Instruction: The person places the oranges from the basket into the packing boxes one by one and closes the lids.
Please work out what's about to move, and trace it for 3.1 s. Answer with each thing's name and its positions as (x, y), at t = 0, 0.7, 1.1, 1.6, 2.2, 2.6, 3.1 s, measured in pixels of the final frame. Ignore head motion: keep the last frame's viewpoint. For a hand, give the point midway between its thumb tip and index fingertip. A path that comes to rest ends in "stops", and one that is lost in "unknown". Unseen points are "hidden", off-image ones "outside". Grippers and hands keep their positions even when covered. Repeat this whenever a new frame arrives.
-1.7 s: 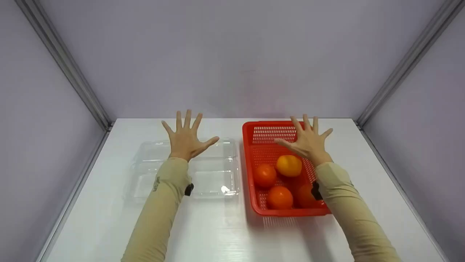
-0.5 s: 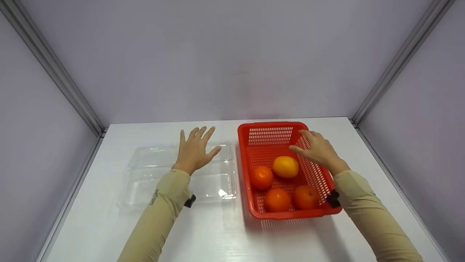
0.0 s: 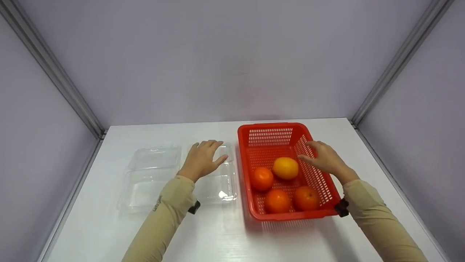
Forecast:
left hand: (226, 148) (238, 161) (246, 166) (254, 166) (263, 168) (267, 168) (267, 164)
right hand: (302, 149) (312, 160) (319, 166) (326, 171) (326, 175) stops

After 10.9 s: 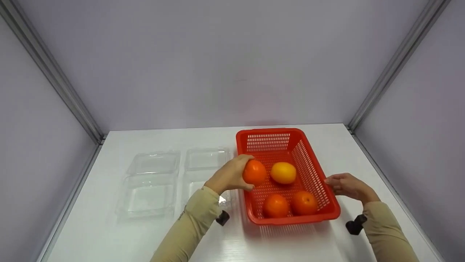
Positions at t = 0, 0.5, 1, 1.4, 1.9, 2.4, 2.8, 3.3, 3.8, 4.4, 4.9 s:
small orange: hidden (251, 171) (247, 172) (242, 173) (237, 173) (234, 173) (232, 174) (229, 176) (226, 178) (226, 183) (225, 184)

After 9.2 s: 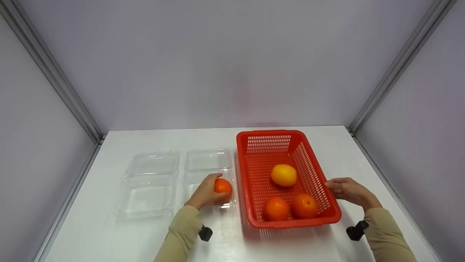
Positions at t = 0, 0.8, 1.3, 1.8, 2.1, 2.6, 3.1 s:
left hand: (226, 183) (227, 179) (232, 175) (236, 172) (239, 170) (244, 168) (248, 166)

